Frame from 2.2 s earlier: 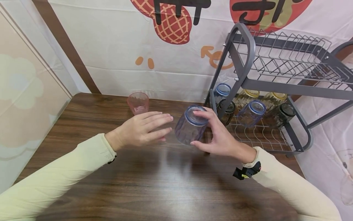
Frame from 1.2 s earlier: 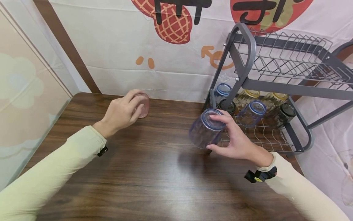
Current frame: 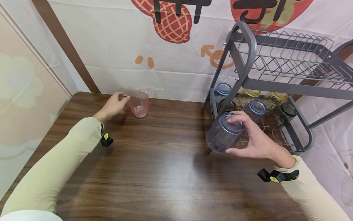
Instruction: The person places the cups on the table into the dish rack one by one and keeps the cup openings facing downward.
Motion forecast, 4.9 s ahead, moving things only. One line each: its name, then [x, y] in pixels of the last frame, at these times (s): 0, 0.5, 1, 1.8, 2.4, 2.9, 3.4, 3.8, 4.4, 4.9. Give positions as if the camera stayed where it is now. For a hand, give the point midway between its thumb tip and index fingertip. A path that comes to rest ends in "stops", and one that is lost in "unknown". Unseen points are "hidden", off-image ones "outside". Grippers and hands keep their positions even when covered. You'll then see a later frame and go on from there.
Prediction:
translucent blue cup: [225, 133] [235, 130] [240, 126] [233, 130] [229, 131] stops
left hand: [120, 94] [126, 98] [127, 100] [127, 101] [127, 100] [127, 100] [127, 101] [126, 101] [126, 98] [124, 95]
right hand: [220, 135] [232, 128] [235, 123] [226, 128] [221, 130] [221, 130] [221, 131] [223, 127] [230, 119] [234, 118]

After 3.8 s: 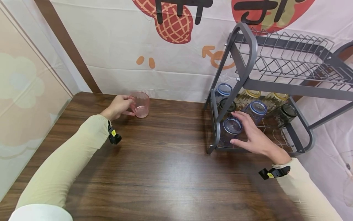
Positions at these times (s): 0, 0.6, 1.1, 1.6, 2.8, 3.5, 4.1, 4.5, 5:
translucent pink cup: [140, 104] [140, 104] [136, 102] [137, 101] [156, 108] [161, 112] [167, 117] [173, 123] [180, 127]
left hand: [127, 101] [128, 99] [125, 96] [126, 93] [147, 96] [151, 99] [155, 107] [166, 116] [173, 123]
right hand: [224, 127] [231, 120] [235, 118] [232, 120] [214, 124] [203, 125] [195, 122] [190, 120] [185, 117]

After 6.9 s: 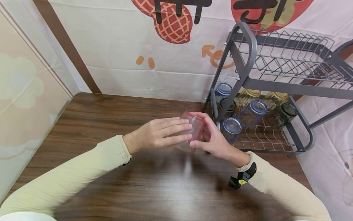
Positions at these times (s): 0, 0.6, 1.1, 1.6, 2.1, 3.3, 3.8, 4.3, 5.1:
translucent pink cup: [189, 131] [200, 129] [218, 124] [231, 124] [246, 120] [271, 122] [266, 128] [260, 132] [256, 133]
left hand: [179, 139] [174, 126] [179, 115] [182, 116] [189, 118] [210, 131] stops
right hand: [183, 127] [196, 126] [214, 122] [227, 123] [243, 121] [264, 121] [260, 128] [253, 130] [251, 132]

